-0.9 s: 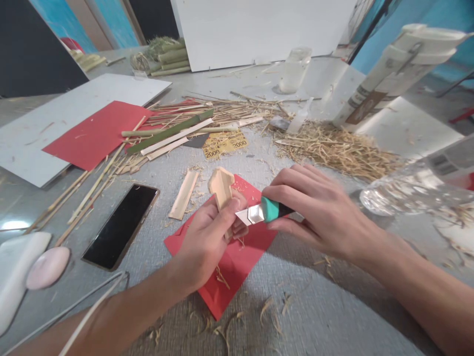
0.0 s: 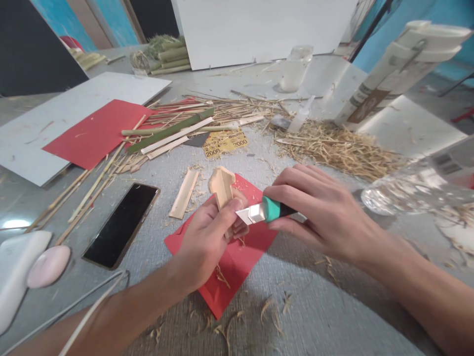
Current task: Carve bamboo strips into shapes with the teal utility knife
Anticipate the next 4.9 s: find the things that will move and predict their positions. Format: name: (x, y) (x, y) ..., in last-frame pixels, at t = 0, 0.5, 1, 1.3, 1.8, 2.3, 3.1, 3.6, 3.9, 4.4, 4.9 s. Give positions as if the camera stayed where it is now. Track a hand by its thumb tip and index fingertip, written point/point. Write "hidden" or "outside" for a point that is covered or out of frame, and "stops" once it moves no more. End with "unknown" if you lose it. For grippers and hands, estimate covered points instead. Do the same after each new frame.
right hand: (267, 229)/(264, 205) (267, 227)/(265, 207) (272, 223)/(269, 204) (269, 219)/(272, 207) (267, 223)/(271, 210) (267, 223)/(270, 209) (268, 224)/(269, 209) (271, 220)/(273, 205) (267, 224)/(270, 210) (272, 223)/(272, 213) (264, 214)/(279, 233)

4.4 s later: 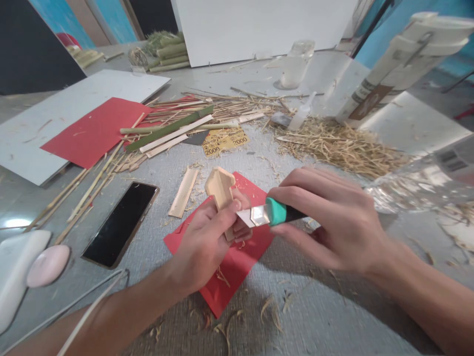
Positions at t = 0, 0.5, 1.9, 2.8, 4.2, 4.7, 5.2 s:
teal and black utility knife: (284, 212) (277, 212) (275, 214) (270, 215) (282, 206) stops
left hand: (245, 195)/(239, 221) (242, 191)/(233, 210) (248, 199)/(242, 214) (243, 196)/(243, 212) (245, 192)/(240, 216) (246, 194)/(238, 214) (243, 194)/(241, 218)
right hand: (272, 222)/(272, 211) (264, 212)/(280, 232) (260, 216)/(276, 234) (255, 218)/(276, 240) (271, 228)/(266, 202) stops

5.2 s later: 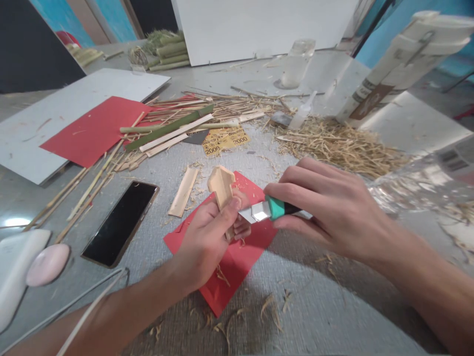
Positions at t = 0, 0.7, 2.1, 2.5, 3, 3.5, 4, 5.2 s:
right hand: (270, 227)/(267, 201) (271, 225)/(268, 198) (271, 227)/(269, 201) (270, 226)/(270, 202) (271, 227)/(270, 204) (269, 227)/(268, 205) (264, 228)/(262, 213) (264, 229)/(265, 205)

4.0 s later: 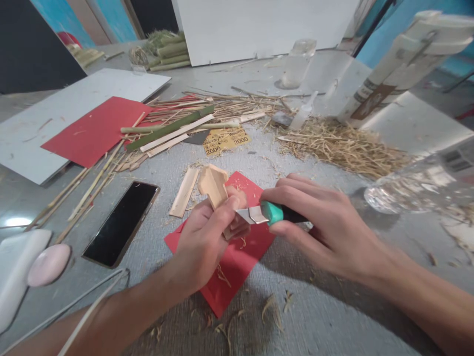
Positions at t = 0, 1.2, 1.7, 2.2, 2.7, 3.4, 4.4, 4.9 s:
teal and black utility knife: (280, 213) (282, 213) (306, 195) (286, 213) (285, 214) stops
left hand: (250, 191)/(235, 220) (246, 195)/(239, 220) (246, 198)/(246, 230) (246, 193)/(241, 223) (246, 194)/(236, 222) (245, 196)/(241, 220) (250, 198)/(239, 224) (249, 197)/(239, 225)
right hand: (266, 229)/(263, 214) (266, 230)/(267, 205) (283, 211)/(284, 190) (269, 229)/(268, 205) (268, 231)/(267, 205) (269, 233)/(268, 206) stops

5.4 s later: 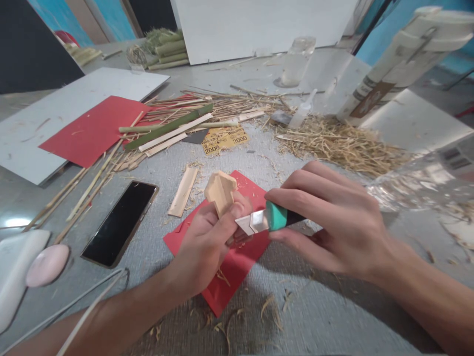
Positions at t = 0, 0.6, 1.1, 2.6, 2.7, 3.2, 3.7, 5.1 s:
left hand: (247, 196)/(237, 223) (249, 198)/(238, 225) (254, 199)/(240, 227) (244, 197)/(232, 227) (244, 197)/(232, 229) (248, 201)/(237, 230) (251, 206)/(236, 229) (252, 195)/(235, 229)
right hand: (268, 233)/(267, 207) (266, 234)/(268, 207) (267, 235)/(269, 209) (261, 234)/(266, 214) stops

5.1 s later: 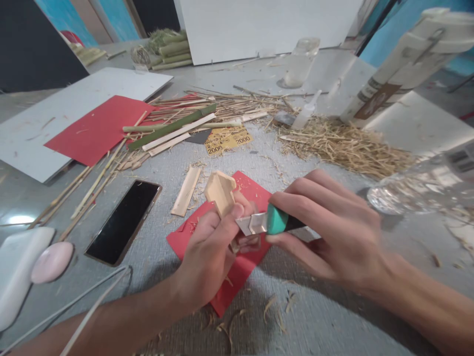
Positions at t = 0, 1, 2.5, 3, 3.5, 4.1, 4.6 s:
teal and black utility knife: (285, 221) (280, 222) (278, 220) (288, 207) (311, 217) (306, 221) (302, 224)
carved bamboo piece: (223, 196) (218, 199) hidden (221, 199) (243, 208) (252, 209) (254, 202)
right hand: (265, 234)/(270, 216) (261, 234)/(267, 222) (260, 231)/(268, 224) (272, 213)/(272, 211) (265, 227)/(268, 221) (268, 248)/(266, 234) (268, 252)/(284, 255)

